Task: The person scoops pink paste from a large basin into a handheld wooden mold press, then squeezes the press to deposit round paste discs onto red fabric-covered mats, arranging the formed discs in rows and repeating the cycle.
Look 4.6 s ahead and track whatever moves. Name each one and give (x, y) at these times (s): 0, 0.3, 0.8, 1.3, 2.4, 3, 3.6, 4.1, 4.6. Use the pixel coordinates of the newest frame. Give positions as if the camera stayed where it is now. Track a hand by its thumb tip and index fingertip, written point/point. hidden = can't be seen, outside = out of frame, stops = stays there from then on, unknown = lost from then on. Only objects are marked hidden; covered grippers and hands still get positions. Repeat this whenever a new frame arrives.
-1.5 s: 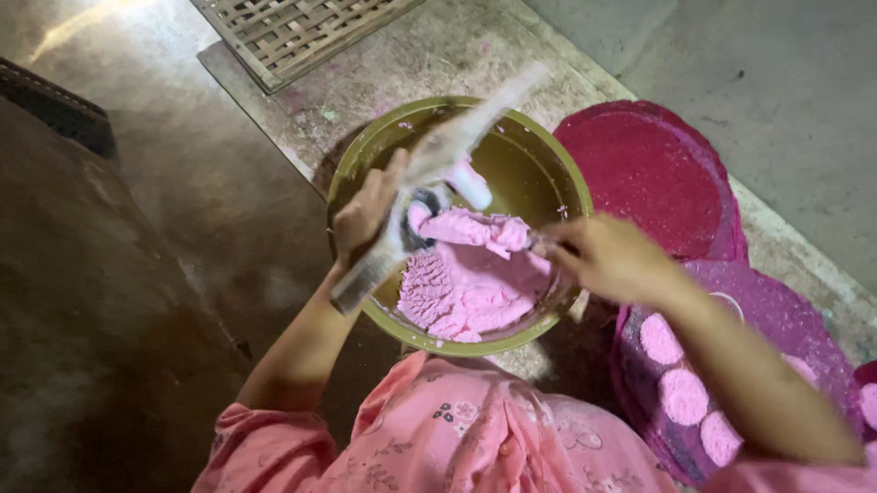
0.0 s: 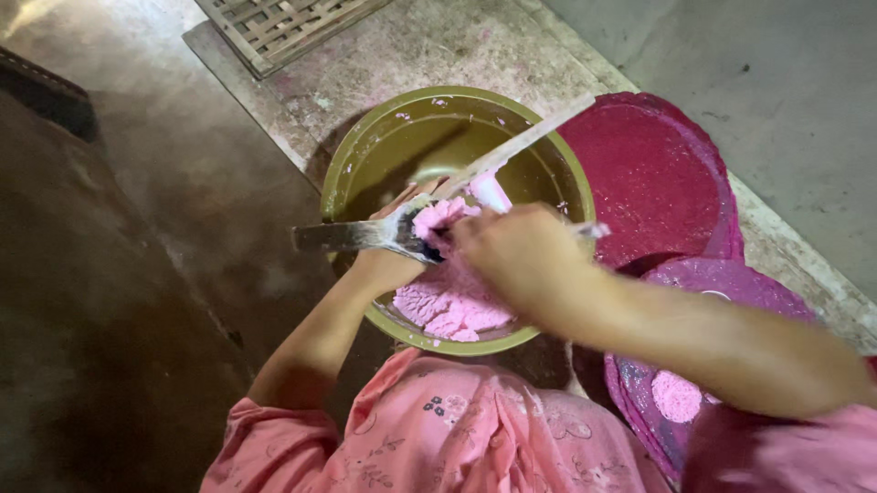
handheld lever mold press: (418, 223) (390, 221) (376, 203) (380, 181) (545, 302) (657, 374) outside outside outside
metal knife: (514, 231) (523, 232) (506, 215) (484, 225) hidden (433, 284) stops
round purple mesh mat with paste discs: (713, 349) (713, 349) (713, 349) (713, 349) (713, 349) (713, 349) (693, 361) (711, 359) (712, 357)
thin white ring: (714, 300) (714, 300) (714, 300) (714, 300) (714, 300) (714, 300) (714, 300) (714, 300) (682, 364)
left hand: (442, 240)/(446, 191) (418, 237)/(405, 186) (412, 212)/(400, 179) (401, 186)/(387, 145) (521, 336)/(533, 306) (624, 410)/(647, 373) (677, 284)/(670, 272) (640, 361)/(661, 294) (661, 388)/(696, 321)
right hand: (496, 254)/(480, 224) (532, 264)/(518, 238) (521, 242)/(508, 213) (490, 248)/(470, 216) (664, 315)/(652, 223) outside/(747, 372) outside outside/(801, 474) outside/(804, 489)

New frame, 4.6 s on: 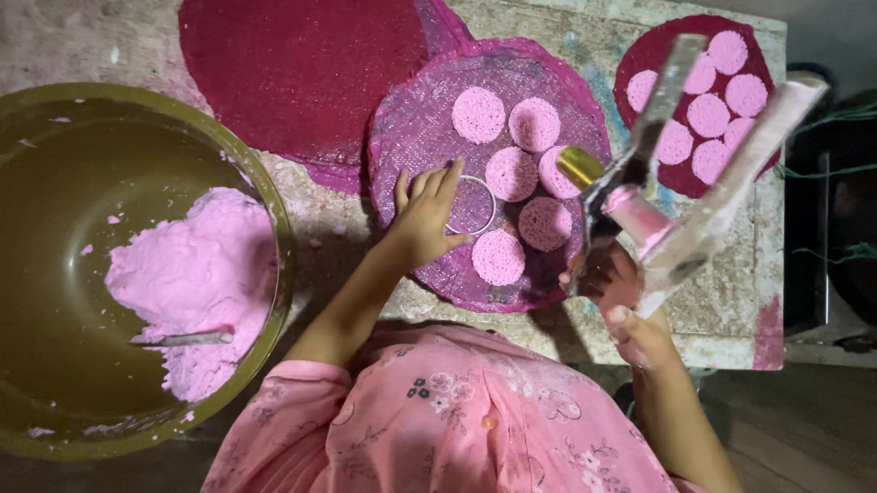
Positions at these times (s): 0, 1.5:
handheld lever mold press: (644, 212) (511, 172)
left hand: (474, 235)/(456, 152) (410, 95)/(426, 84)
right hand: (617, 313)/(602, 241) (571, 191)/(564, 243)

